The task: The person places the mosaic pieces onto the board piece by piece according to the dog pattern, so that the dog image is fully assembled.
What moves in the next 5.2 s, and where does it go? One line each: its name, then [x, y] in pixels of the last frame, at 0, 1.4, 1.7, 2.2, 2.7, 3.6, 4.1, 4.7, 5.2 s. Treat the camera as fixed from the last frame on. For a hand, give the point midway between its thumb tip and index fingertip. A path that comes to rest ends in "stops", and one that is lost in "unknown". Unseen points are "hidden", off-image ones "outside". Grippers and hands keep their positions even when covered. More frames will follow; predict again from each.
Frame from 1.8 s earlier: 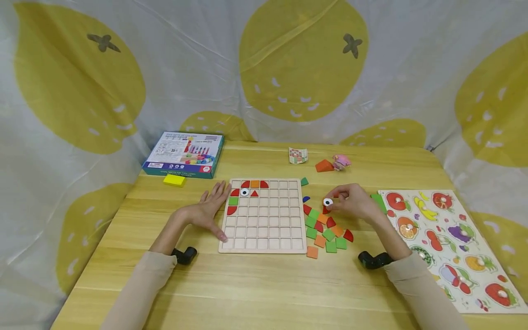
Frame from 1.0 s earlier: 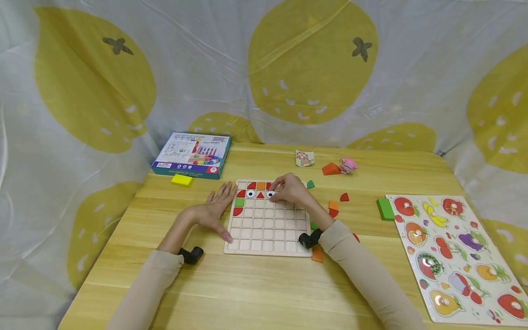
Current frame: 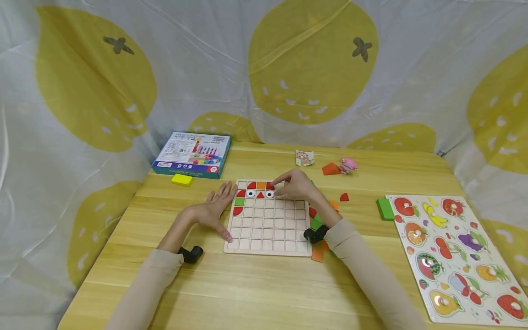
red quarter-circle tile: [344, 197] [336, 194] [335, 193] [300, 189] [280, 193] stops
green square tile: [320, 217] [320, 217] [320, 217] [320, 217] [320, 217] [320, 217] [320, 217] [323, 207] [298, 202]
right hand: [269, 190] [335, 194] [330, 194] [295, 192] [274, 196] [289, 191] [320, 214] [318, 208] [295, 203]

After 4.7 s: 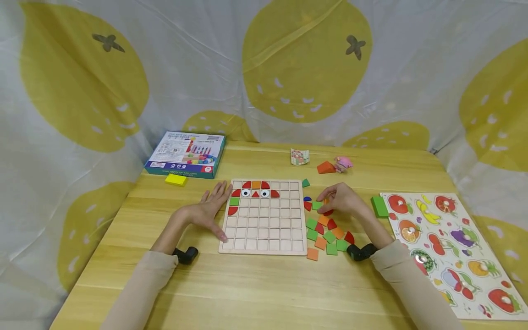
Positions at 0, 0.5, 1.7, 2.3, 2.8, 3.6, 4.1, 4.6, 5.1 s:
green square tile: [318, 205] [292, 200] [275, 202] stops
red quarter-circle tile: [308, 206] [308, 206] [308, 206] [308, 206] [308, 209] [309, 207] [276, 197] [245, 201] [245, 202]
right hand: [313, 207] [289, 202] [276, 199] [314, 205] [303, 210] [305, 208] [273, 199] [240, 204] [240, 203]

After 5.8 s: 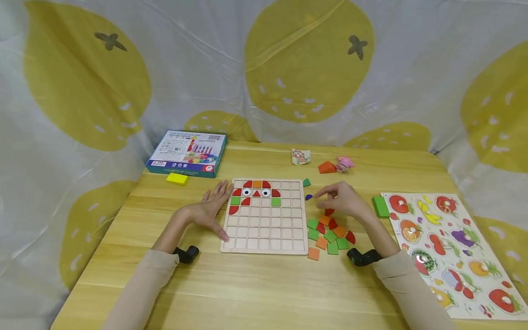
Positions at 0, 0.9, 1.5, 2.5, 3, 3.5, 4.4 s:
red quarter-circle tile: [329, 212] [318, 207] [317, 203] [248, 209] stops
right hand: [309, 202] [317, 208] [312, 205] [245, 213] [241, 212] [259, 204] [327, 220]

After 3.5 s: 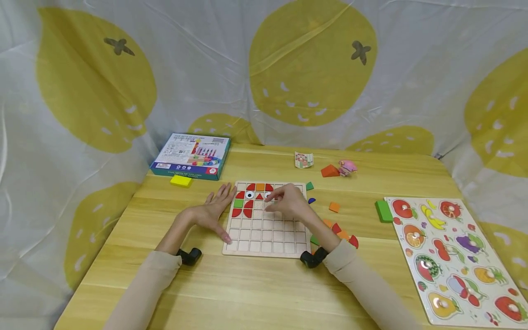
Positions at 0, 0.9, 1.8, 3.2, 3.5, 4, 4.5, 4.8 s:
red quarter-circle tile: [336, 228] [335, 225] [327, 213] [268, 205] stops
orange square tile: [328, 223] [328, 223] [328, 223] [328, 223] [328, 223] [328, 223] [322, 218] [302, 209]
right hand: [262, 207] [330, 223] [322, 215] [262, 207] [278, 201] [324, 215] [318, 219] [298, 211]

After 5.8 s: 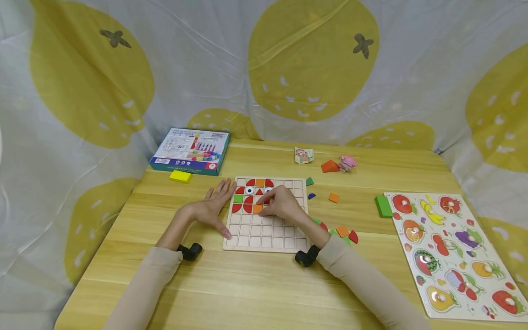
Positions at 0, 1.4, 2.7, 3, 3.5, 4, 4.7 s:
red quarter-circle tile: hidden [324, 227] [312, 204] [273, 206] [270, 208] stops
right hand: [252, 211] [319, 220] [304, 207] [267, 210] [262, 211] [259, 208] [330, 217]

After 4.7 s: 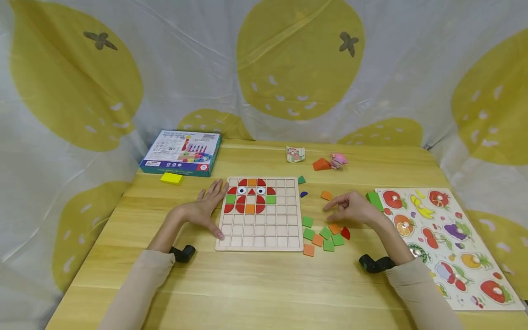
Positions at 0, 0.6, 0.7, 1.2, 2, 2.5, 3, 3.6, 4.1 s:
red quarter-circle tile: [346, 233] [341, 229] [339, 222] [338, 216] [272, 207] stops
right hand: [322, 215] [337, 231] [335, 225] [331, 218] [267, 211] [267, 210] [267, 210] [305, 204] [305, 212]

